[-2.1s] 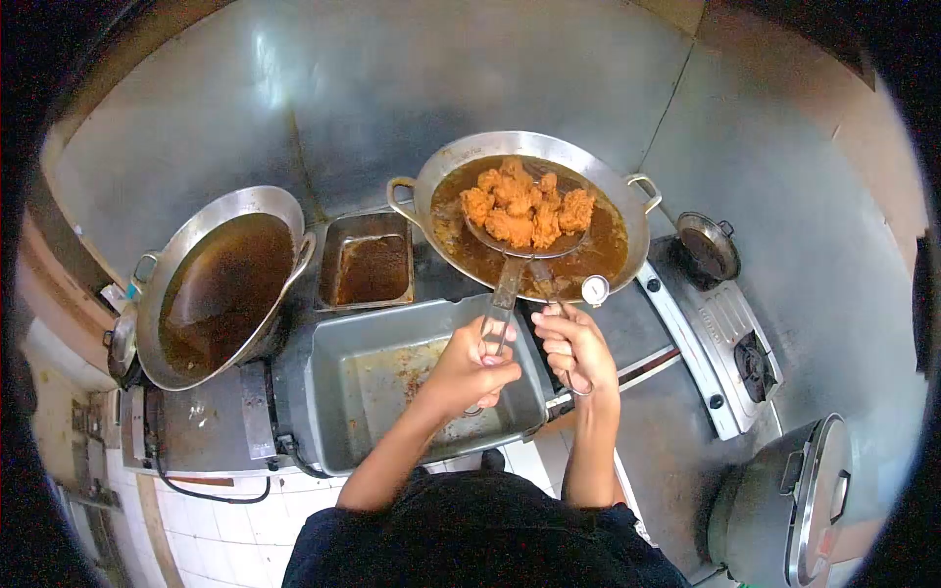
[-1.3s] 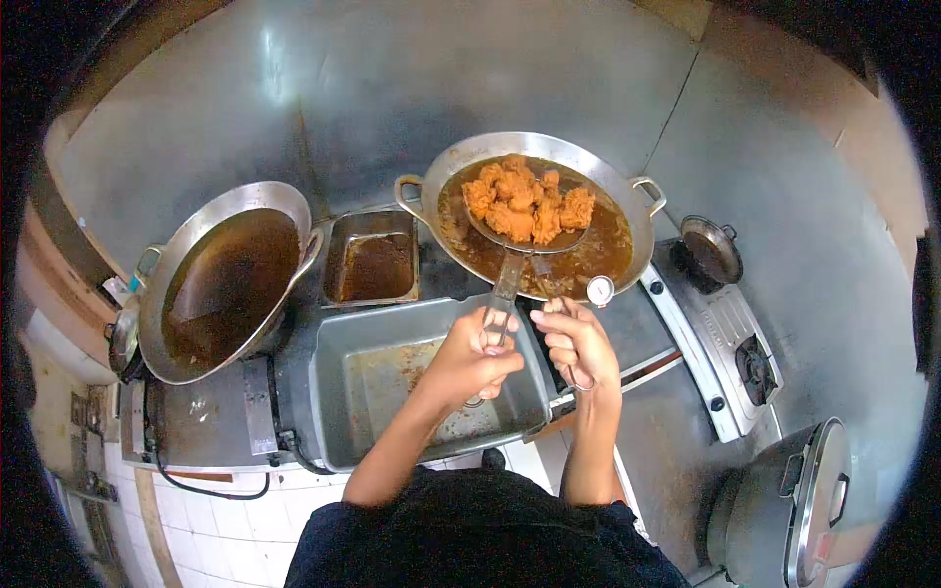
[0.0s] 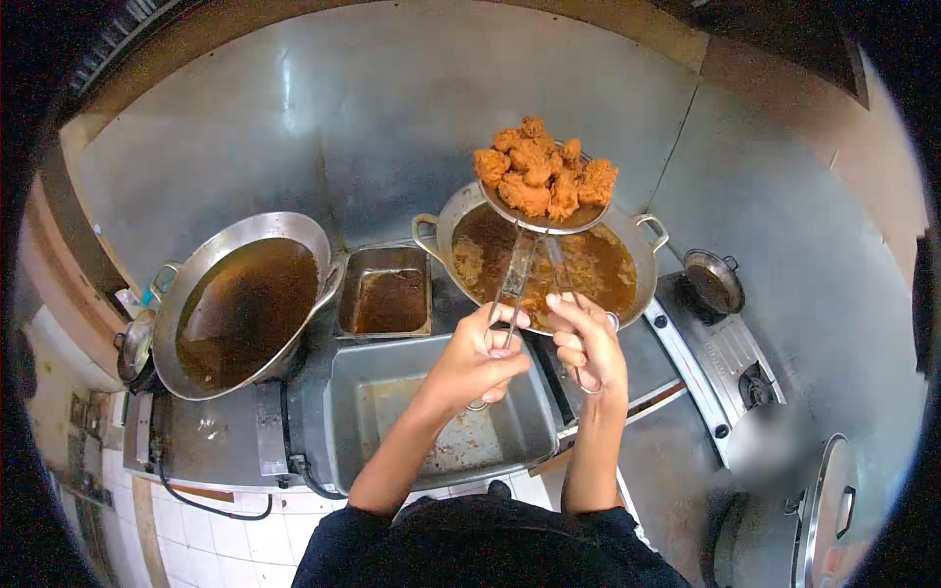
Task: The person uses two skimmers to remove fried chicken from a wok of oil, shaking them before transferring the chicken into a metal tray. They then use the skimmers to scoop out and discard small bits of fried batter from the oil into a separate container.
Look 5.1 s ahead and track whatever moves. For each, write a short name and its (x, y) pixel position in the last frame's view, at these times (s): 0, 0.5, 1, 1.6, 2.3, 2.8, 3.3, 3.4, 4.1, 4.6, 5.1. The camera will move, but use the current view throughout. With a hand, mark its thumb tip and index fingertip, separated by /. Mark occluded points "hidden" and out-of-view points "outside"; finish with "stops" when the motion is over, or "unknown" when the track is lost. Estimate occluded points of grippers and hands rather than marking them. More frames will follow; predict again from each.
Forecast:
large mesh skimmer with flat handle: (528, 234) (524, 266) (519, 287) (529, 240) (523, 279) (523, 289) (518, 290) (516, 290) (504, 285) (517, 284) (539, 284)
small mesh skimmer with thin handle: (553, 247) (548, 280) (543, 295) (553, 254) (545, 291) (544, 300) (539, 299) (538, 299) (525, 293) (538, 296) (557, 298)
batch of small fried chicken pieces: (543, 172) (535, 215) (530, 239) (541, 182) (534, 226) (530, 232) (524, 233) (522, 232) (508, 228) (526, 229) (553, 231)
left hand: (534, 364)/(527, 328) (530, 380)/(521, 346) (530, 383)/(520, 351) (538, 372)/(528, 335) (535, 397)/(523, 364) (536, 403)/(527, 369) (532, 402)/(523, 369) (530, 401)/(521, 368) (523, 397)/(511, 365) (529, 399)/(517, 370) (536, 405)/(527, 371)
right hand: (555, 300)/(567, 308) (546, 329)/(558, 328) (539, 339)/(555, 335) (550, 320)/(564, 313) (541, 352)/(556, 343) (543, 356)/(558, 349) (542, 354)/(557, 347) (541, 354)/(554, 347) (529, 348)/(544, 340) (535, 351)/(547, 346) (544, 359)/(558, 350)

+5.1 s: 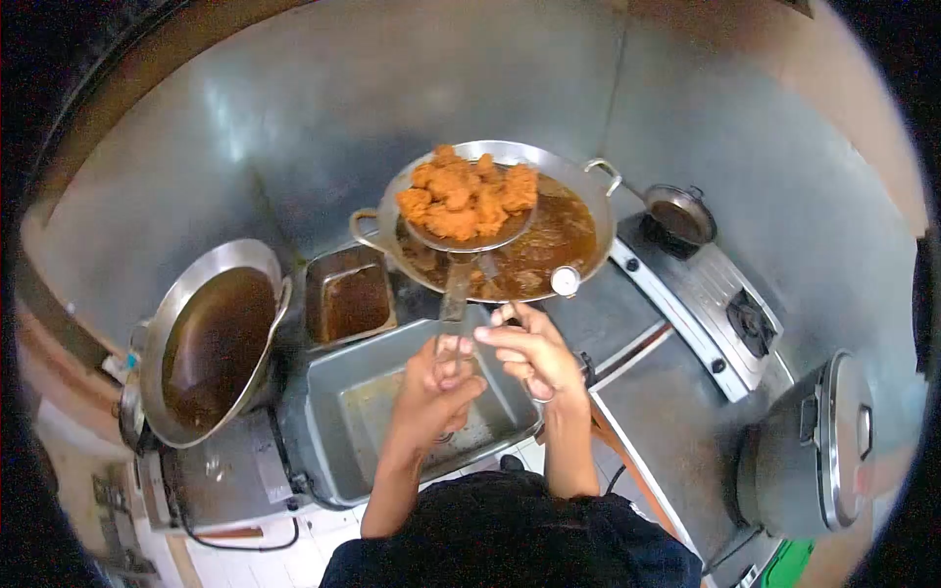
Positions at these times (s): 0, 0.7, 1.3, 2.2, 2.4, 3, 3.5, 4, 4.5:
large mesh skimmer with flat handle: (462, 254) (501, 260) (492, 257) (478, 254) (472, 254) (472, 255) (478, 255) (525, 275) (492, 255)
small mesh skimmer with thin handle: (487, 265) (522, 269) (515, 268) (503, 265) (498, 265) (498, 267) (502, 268) (547, 287) (517, 268)
batch of small fried chicken pieces: (465, 196) (519, 201) (507, 198) (489, 195) (480, 194) (479, 196) (485, 196) (555, 217) (504, 197)
right hand: (485, 333)/(501, 320) (494, 336)/(513, 326) (495, 331)/(514, 323) (490, 336)/(510, 323) (490, 337)/(510, 323) (488, 337)/(507, 325) (489, 340)/(506, 325) (499, 348)/(521, 338) (502, 335)/(519, 325)

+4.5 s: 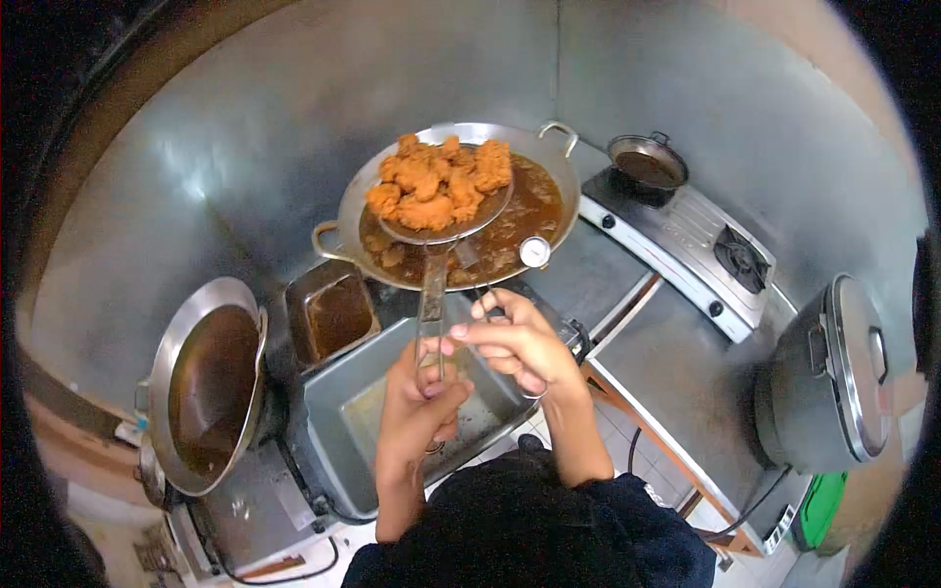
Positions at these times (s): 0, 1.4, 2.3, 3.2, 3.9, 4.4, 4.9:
large mesh skimmer with flat handle: (437, 245) (421, 255) (427, 251) (413, 260) (317, 445) (338, 462) (316, 434)
small mesh skimmer with thin handle: (466, 253) (451, 260) (456, 255) (447, 262) (433, 398) (455, 422) (466, 361)
batch of small fried chicken pieces: (437, 182) (421, 189) (422, 188) (414, 193) (326, 365) (358, 419) (347, 392)
left hand: (472, 387)/(451, 352) (475, 387)/(452, 355) (482, 377)/(459, 345) (468, 393)/(444, 356) outside/(295, 577) (310, 554)/(314, 527) (275, 477)/(284, 476)
right hand: (462, 327)/(481, 312) (462, 331)/(478, 315) (468, 318)/(484, 309) (461, 337)/(477, 319) (529, 476)/(515, 443) (526, 466)/(532, 450) (540, 404)/(537, 382)

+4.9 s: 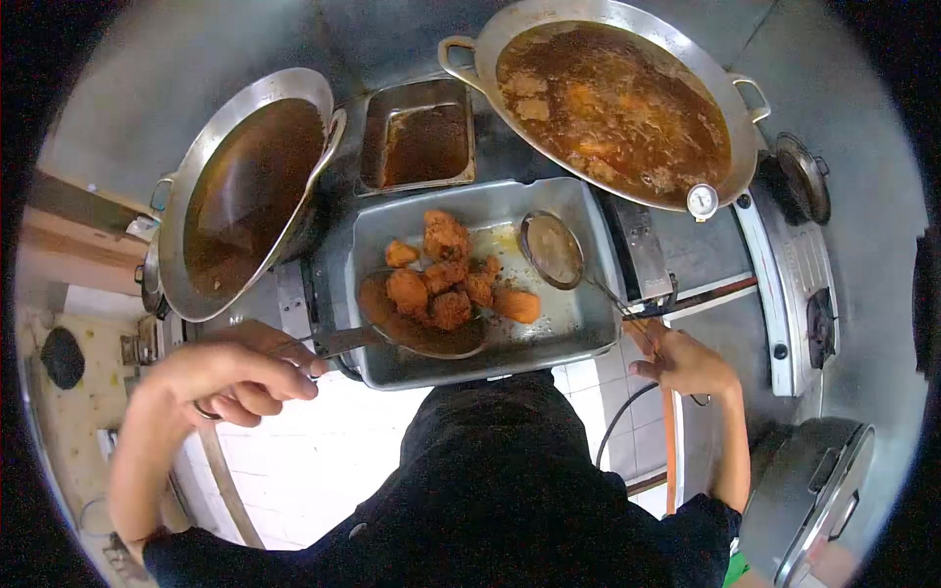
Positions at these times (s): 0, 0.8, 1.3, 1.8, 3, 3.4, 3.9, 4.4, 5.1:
large mesh skimmer with flat handle: (382, 332) (348, 328) (357, 313) (462, 45) (577, 75) (597, 85) (604, 78) (602, 74) (612, 77)
small mesh skimmer with thin handle: (581, 276) (591, 261) (586, 236) (746, 123) (728, 122) (700, 96) (682, 71) (658, 57) (717, 68)
batch of small fried chicken pieces: (447, 279) (535, 280) stops
batch of large fried chicken pieces: (607, 118) (607, 118) (607, 118) (607, 118) (607, 118) (633, 108) (633, 75) (612, 58) (628, 63)
left hand: (304, 396)/(314, 380) (248, 414)/(251, 455) (237, 468)/(252, 501) (242, 110)/(226, 199) (549, 67)/(564, 95) (609, 98)/(618, 111) (616, 103)/(621, 112) (617, 111)/(601, 107) (600, 85)/(607, 99)
right hand: (637, 371)/(641, 341) (673, 312)/(672, 294) (693, 312)/(694, 313) (816, 254)/(802, 282) (765, 153)/(768, 157) (738, 131)/(735, 128) (719, 124)/(718, 118) (701, 108)/(708, 114) (772, 117)/(765, 112)

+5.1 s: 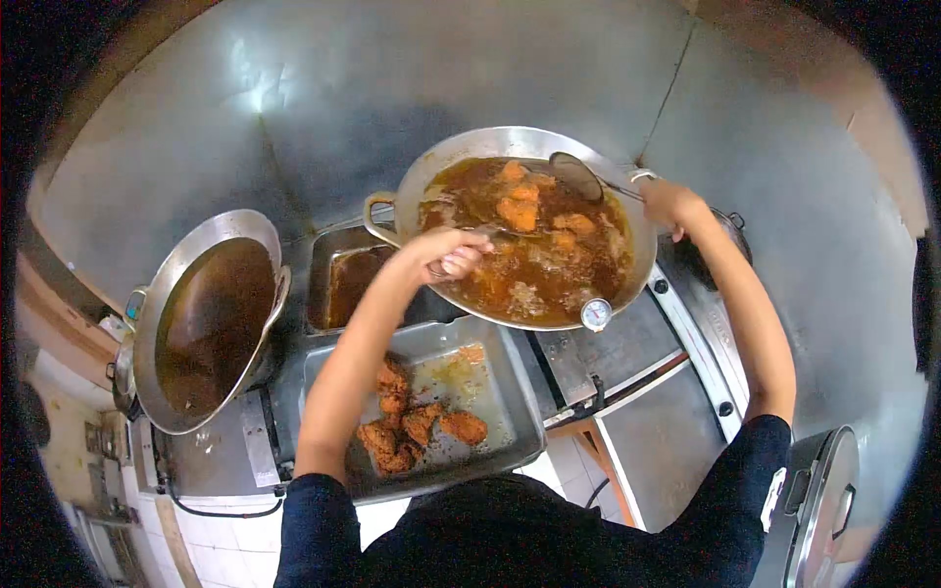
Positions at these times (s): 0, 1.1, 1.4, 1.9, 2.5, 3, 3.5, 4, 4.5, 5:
large mesh skimmer with flat handle: (496, 228) (494, 236) (493, 234) (513, 239) (526, 240) (526, 231) (527, 238) (539, 232) (511, 232) (518, 236)
small mesh skimmer with thin handle: (598, 184) (619, 253) (621, 237) (578, 193) (602, 168) (552, 163) (544, 173) (593, 146) (590, 241) (567, 237)
batch of large fried chicken pieces: (520, 200) (539, 212) (538, 207) (535, 203) (547, 205) (543, 202) (531, 207) (540, 195) (514, 190) (520, 179)
left hand: (486, 238)/(493, 248) (470, 237)/(433, 240) (476, 242)/(474, 248) (518, 253)/(526, 263) (543, 255)/(518, 260) (544, 261)/(533, 264) (542, 276)/(524, 275) (533, 324)/(525, 297) (501, 332)/(496, 296) (500, 350)/(497, 310)
right hand: (653, 213)/(649, 209) (672, 260)/(660, 273) (689, 246)/(678, 261) (638, 212)/(636, 222) (654, 198)/(650, 194) (613, 183)/(610, 181) (606, 188)/(610, 189) (669, 199)/(661, 188) (639, 274)/(628, 280) (595, 277)/(586, 283)

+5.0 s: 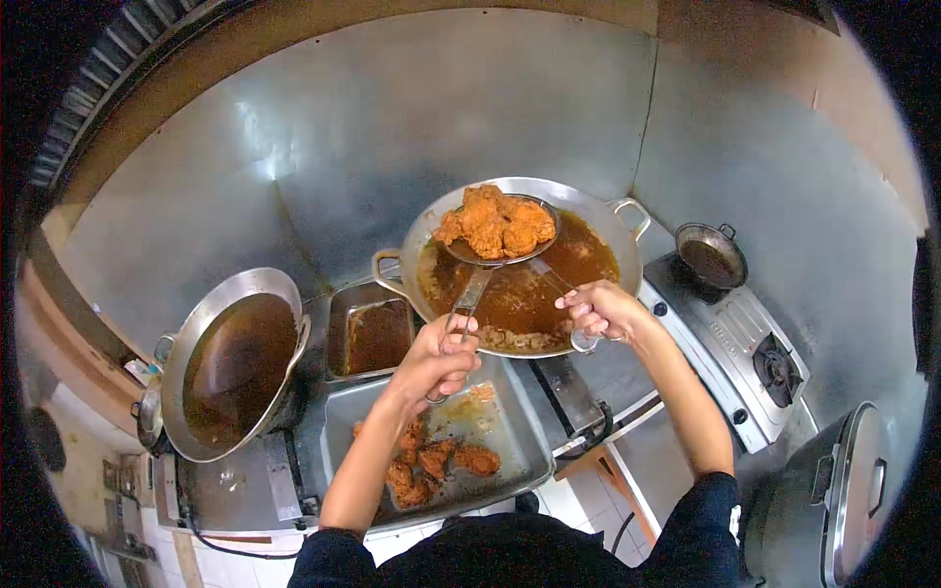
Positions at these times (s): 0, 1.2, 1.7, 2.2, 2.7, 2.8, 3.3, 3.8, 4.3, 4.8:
large mesh skimmer with flat handle: (485, 268) (481, 282) (461, 258) (453, 245) (461, 300) (460, 289) (449, 294) (431, 251) (451, 310) (429, 298)
small mesh skimmer with thin handle: (540, 268) (527, 289) (511, 266) (504, 254) (508, 306) (510, 296) (500, 297) (491, 261) (500, 315) (486, 295)
batch of large fried chicken pieces: (496, 223) (489, 238) (469, 206) (458, 191) (465, 254) (463, 240) (453, 244) (435, 198) (456, 268) (438, 260)
left hand: (478, 362)/(475, 331) (478, 383)/(471, 350) (467, 367)/(453, 338) (462, 372)/(449, 336) (467, 404)/(459, 372) (464, 402)/(455, 368) (456, 401)/(449, 366) (443, 384)/(436, 342) (457, 403)/(454, 368) (437, 395)/(433, 354)
right hand: (570, 299)/(561, 306) (538, 332)/(561, 342) (524, 325)/(544, 331) (520, 322)/(532, 323) (524, 355)/(542, 361) (523, 349)/(544, 357) (516, 350)/(539, 359) (511, 325)/(530, 332) (512, 357)/(532, 364) (504, 342)/(524, 348)

